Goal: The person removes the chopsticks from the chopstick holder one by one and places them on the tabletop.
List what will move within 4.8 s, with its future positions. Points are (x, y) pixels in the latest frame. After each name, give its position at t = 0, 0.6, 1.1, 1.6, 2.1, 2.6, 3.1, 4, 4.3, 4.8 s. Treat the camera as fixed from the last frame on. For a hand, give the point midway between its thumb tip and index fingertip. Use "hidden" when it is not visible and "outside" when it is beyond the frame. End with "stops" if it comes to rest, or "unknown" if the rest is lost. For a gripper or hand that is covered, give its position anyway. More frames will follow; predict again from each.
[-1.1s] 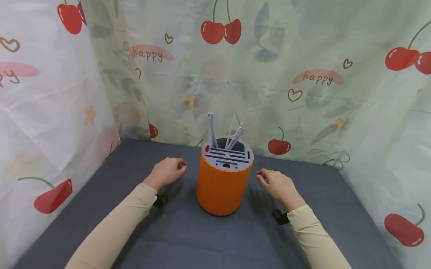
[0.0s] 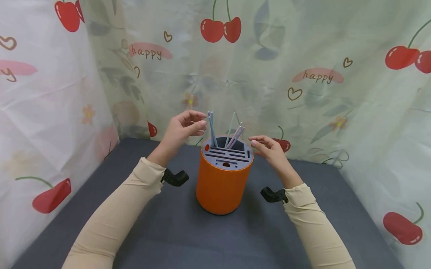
purple chopstick: hidden hidden hidden hidden (212, 129) (202, 96) (173, 113) (182, 193) stops
left hand: (206, 121) (213, 131) (213, 131) (213, 131) (211, 128) (196, 77) (173, 86) (189, 170) stops

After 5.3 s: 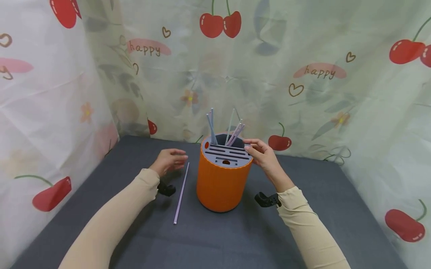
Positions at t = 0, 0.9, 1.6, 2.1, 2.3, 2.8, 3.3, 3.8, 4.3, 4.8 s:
blue chopstick: (212, 125) (213, 126) (207, 106) (154, 73) (163, 120) (171, 177) (171, 187) stops
left hand: (188, 154) (212, 133) (207, 107) (155, 66) (163, 104) (177, 160) (178, 171) (178, 173) (178, 173) (181, 152)

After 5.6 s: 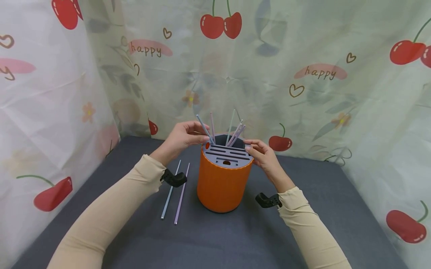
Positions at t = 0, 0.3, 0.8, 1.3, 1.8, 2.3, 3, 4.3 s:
blue chopstick: (205, 129) (207, 126) (166, 81) (167, 167) (167, 186) stops
left hand: (209, 136) (209, 133) (166, 74) (173, 149) (174, 169) (174, 171) (174, 168) (213, 127)

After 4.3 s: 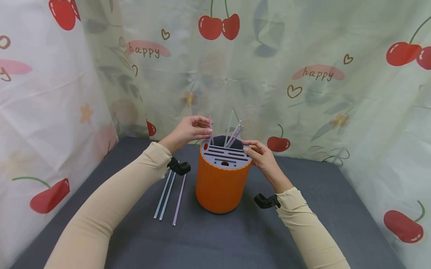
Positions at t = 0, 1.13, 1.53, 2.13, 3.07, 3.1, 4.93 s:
pink chopstick: (211, 129) (161, 100) (160, 147) (159, 192) stops
left hand: (212, 128) (157, 78) unknown

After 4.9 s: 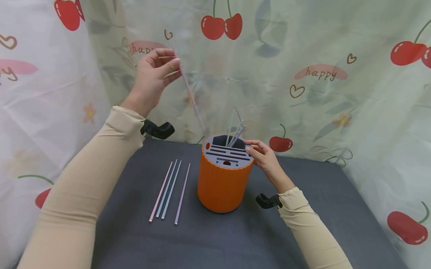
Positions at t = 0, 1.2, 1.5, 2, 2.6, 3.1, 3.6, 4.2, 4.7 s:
pale green chopstick: (230, 127) (230, 127) (230, 127) (230, 127) (230, 127) (230, 127) (230, 128) (228, 125) (170, 99)

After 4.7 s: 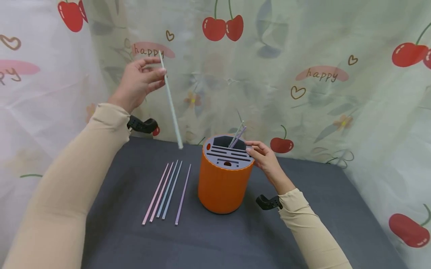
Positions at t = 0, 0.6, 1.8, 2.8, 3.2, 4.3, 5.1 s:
pale green chopstick: (171, 99) (148, 190) (149, 196) stops
pale green chopstick: (236, 134) (236, 134) (236, 134) (236, 134) (236, 134) (195, 83) (142, 189)
left hand: (168, 69) (161, 162) (163, 170) (222, 103) (237, 126) (188, 62) (153, 163)

